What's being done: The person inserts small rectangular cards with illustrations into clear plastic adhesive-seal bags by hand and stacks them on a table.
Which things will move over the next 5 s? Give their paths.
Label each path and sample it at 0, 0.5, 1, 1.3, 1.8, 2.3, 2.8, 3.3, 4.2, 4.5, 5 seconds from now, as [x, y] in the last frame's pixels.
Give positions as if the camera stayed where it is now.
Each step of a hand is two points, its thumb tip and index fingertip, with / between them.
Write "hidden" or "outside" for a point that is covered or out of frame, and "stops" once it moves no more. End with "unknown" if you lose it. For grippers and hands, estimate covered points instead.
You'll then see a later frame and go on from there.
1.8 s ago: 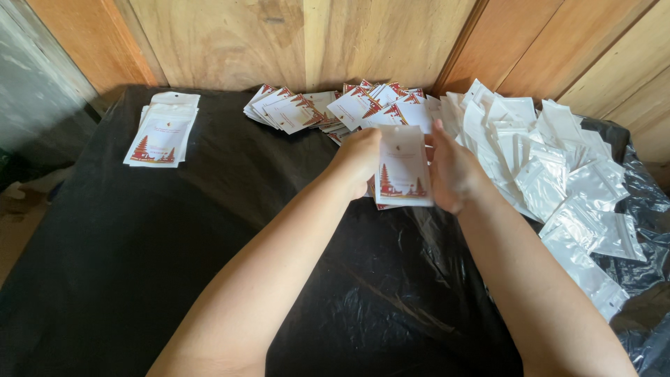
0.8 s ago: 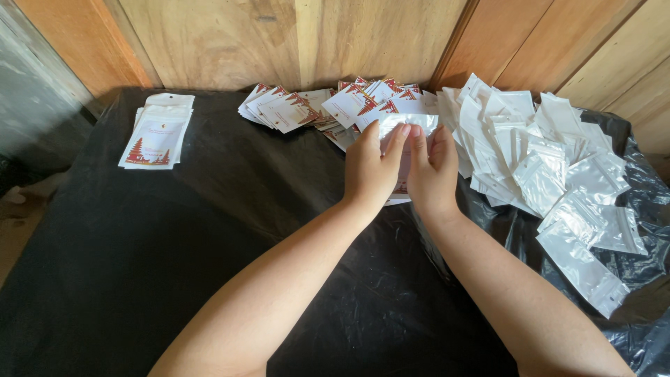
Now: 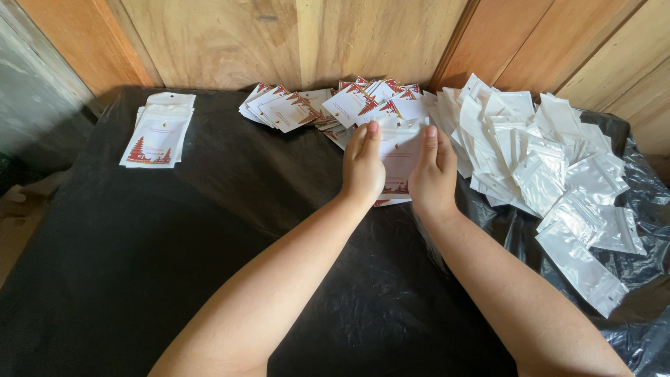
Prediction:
clear bag with illustrated card inside: [400, 158] [380, 116] [160, 133] [173, 144] stops
clear plastic bag with white backing: [539, 178] [539, 178] [539, 178] [539, 178] [539, 178] [542, 183] [518, 190] [396, 182] [402, 190] [386, 185] [380, 170]
left hand: [370, 123]/[383, 145] [368, 88]/[364, 95] [140, 131]/[131, 111] [164, 156]/[132, 123] [140, 53]/[137, 28] [250, 27]/[261, 13] [264, 24]/[271, 21] [406, 138]/[410, 140] [387, 152]/[381, 148] [390, 153]/[377, 140] [396, 129]/[382, 131]
right hand: [434, 129]/[412, 138] [447, 126]/[418, 126] [412, 132]/[380, 164] [395, 139]/[375, 167] [539, 162]/[547, 137] [521, 179]/[532, 156] [515, 157]/[518, 160] [418, 142]/[415, 142] [385, 153]/[381, 138] [384, 154]/[383, 143] [393, 138]/[395, 134]

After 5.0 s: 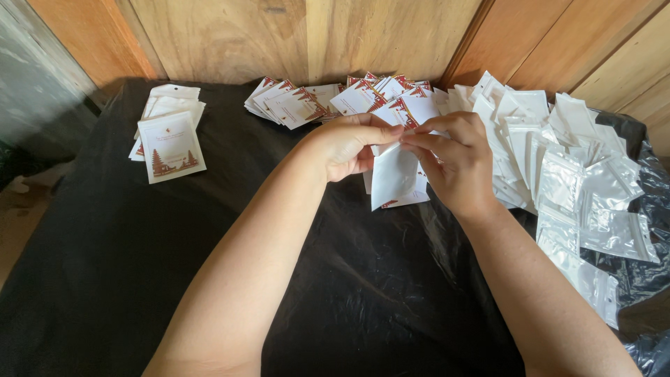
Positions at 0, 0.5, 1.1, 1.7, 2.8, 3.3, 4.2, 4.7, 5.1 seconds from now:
clear plastic bag with white backing: [393, 175] [393, 187] [365, 177] [384, 181] [356, 140] [357, 139] [365, 149] [363, 164] [368, 168]
white card with red temple illustration: hidden hidden hidden hidden [409, 165] [423, 128] [438, 121] [431, 130] [444, 119]
left hand: [406, 129]/[391, 130] [402, 132]/[395, 124] [415, 139]/[412, 135] [432, 141]/[428, 145] [372, 89]/[391, 101] [365, 87]/[384, 106] [367, 98]/[385, 117] [374, 112]/[404, 136] [382, 114]/[412, 141]
right hand: [404, 139]/[406, 136] [402, 158]/[404, 151] [409, 155]/[414, 151] [423, 157]/[413, 162] [402, 193]/[415, 146] [427, 159]/[438, 106] [444, 135]/[444, 118] [439, 135]/[435, 127] [455, 122]/[452, 113]

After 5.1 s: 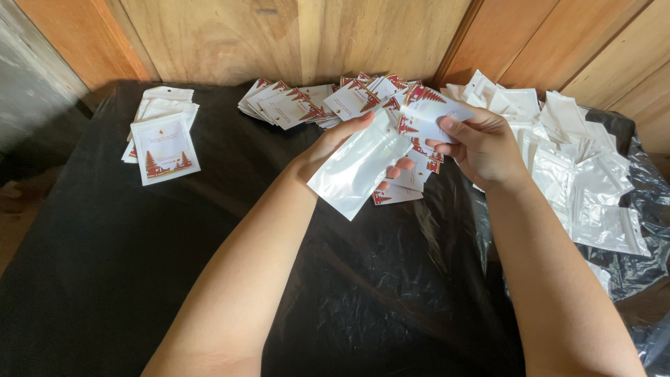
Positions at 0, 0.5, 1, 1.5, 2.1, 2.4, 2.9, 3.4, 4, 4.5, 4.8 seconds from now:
clear plastic bag with white backing: [359, 164] [354, 168] [357, 172] [364, 176] [372, 175] [371, 177] [379, 178] [391, 168] [390, 166] [389, 171] [385, 170]
white card with red temple illustration: [435, 117] [425, 144] [433, 152] [441, 154] [434, 145] [435, 149] [426, 148] [413, 130] [401, 147] [392, 168] [383, 178]
left hand: [374, 113]/[404, 139] [382, 119]/[405, 155] [396, 127]/[409, 163] [396, 132]/[422, 165] [400, 119]/[432, 168] [401, 125]/[432, 160] [404, 128]/[437, 165] [393, 115]/[438, 143] [394, 114]/[430, 128] [401, 110]/[438, 123] [393, 122]/[430, 133]
right hand: [446, 120]/[443, 112] [433, 141]/[428, 131] [443, 148]/[436, 143] [451, 147]/[442, 148] [451, 123]/[443, 125] [446, 137]/[438, 139] [441, 137]/[428, 119] [457, 99]/[440, 98] [455, 105]/[425, 113] [474, 102]/[411, 126] [434, 126]/[402, 141]

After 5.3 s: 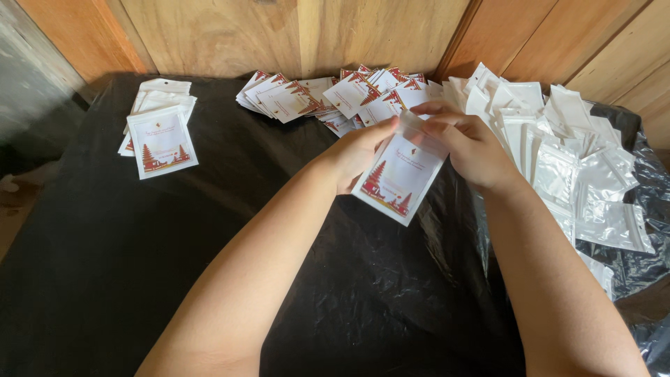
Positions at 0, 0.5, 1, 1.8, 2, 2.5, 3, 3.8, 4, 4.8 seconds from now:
clear plastic bag with white backing: [401, 169] [396, 145] [407, 151] [406, 149] [410, 149] [306, 102] [168, 123] [169, 112] [164, 110] [144, 135]
white card with red temple illustration: [399, 176] [395, 153] [407, 159] [405, 156] [409, 157] hidden hidden hidden hidden [143, 140]
left hand: [407, 117]/[422, 137] [376, 112]/[377, 114] [403, 118]/[394, 125] [378, 115]/[392, 137] [391, 112]/[401, 122] [290, 89]/[292, 73] [168, 119]/[114, 96] [196, 126]/[152, 102] [198, 112]/[153, 93] [265, 30]/[242, 7]
right hand: [427, 125]/[413, 138] [430, 108]/[424, 117] [407, 108]/[412, 133] [445, 124]/[424, 123] [450, 121]/[439, 115] [445, 124]/[425, 116] [443, 125]/[429, 116] [472, 93]/[460, 100] [540, 96]/[533, 90] [555, 151]/[566, 150]

